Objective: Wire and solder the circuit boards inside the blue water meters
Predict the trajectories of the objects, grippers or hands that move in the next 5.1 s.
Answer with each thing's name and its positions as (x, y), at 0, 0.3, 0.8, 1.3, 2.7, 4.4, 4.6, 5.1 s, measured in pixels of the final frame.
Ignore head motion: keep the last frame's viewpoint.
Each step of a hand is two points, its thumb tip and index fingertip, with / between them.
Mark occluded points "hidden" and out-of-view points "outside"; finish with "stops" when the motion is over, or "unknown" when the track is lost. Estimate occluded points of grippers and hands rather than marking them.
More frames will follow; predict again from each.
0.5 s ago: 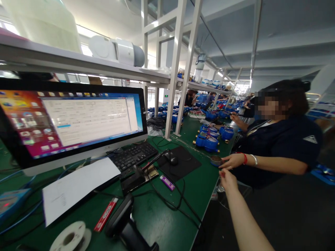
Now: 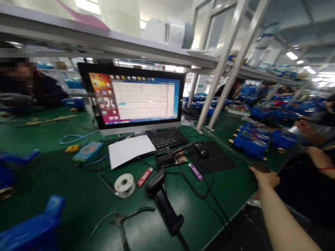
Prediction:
round metal tin of flux: (261, 169) (230, 183) outside outside outside (171, 187) (79, 199) outside

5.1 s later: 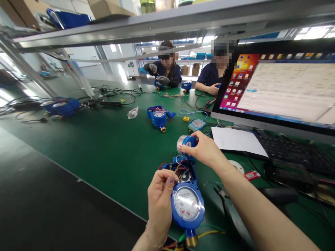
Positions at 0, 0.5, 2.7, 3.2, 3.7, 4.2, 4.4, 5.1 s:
blue water meter with open wiring compartment: (185, 195) (187, 197) (193, 199) (183, 157) (192, 157) (186, 198) (177, 196) (175, 192)
left hand: (171, 175)/(173, 180) (171, 175)/(173, 180) (180, 178)/(172, 180) unknown
right hand: (179, 147)/(189, 140) (181, 149)/(187, 143) (255, 194)/(251, 177) (187, 163)/(180, 154) (197, 166)/(194, 156) (207, 190)/(201, 182) (199, 187)/(193, 180) (179, 183)/(175, 169)

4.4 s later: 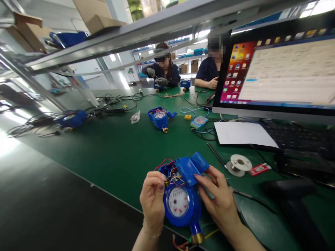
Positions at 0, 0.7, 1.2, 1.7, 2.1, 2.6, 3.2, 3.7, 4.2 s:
blue water meter with open wiring compartment: (181, 194) (179, 190) (177, 194) (173, 199) (172, 200) (174, 194) (178, 193) stops
white solder wire spool: (239, 165) (239, 165) (239, 165) (239, 165) (239, 165) (239, 165) (239, 165) (252, 155) (256, 153)
thin black pen-like tool: (217, 155) (217, 155) (217, 155) (217, 155) (217, 155) (217, 155) (217, 155) (217, 153) (222, 147)
left hand: (162, 181)/(163, 185) (154, 191)/(157, 194) (151, 182)/(153, 183) (151, 180)/(152, 182) (153, 186)/(154, 189) (148, 185)/(150, 189) stops
right hand: (204, 184)/(196, 177) (183, 181)/(177, 168) (183, 181)/(174, 173) (171, 183)/(167, 180) (174, 183)/(163, 172) (186, 224)/(172, 198) (231, 192)/(224, 186) (231, 165)/(233, 164) (229, 186)/(228, 180)

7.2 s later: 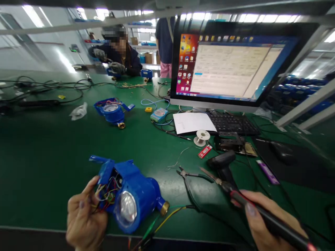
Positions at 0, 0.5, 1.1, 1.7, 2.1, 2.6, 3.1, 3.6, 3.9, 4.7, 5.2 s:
black and red soldering iron: (268, 185) (226, 193) (224, 192) (223, 192) (223, 191) (223, 191) (217, 197) (214, 199) (214, 200) (215, 199) (221, 192)

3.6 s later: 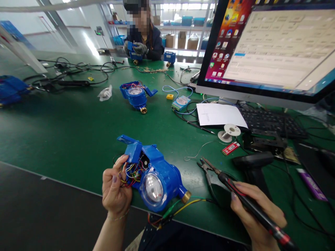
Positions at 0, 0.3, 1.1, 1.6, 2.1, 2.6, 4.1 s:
black and red soldering iron: (246, 202) (245, 202) (246, 202) (252, 195) (252, 191) stops
right hand: (231, 193)/(235, 189) (230, 194)/(233, 190) (231, 194)/(234, 190) (233, 187)/(239, 177) (236, 180)/(238, 177) stops

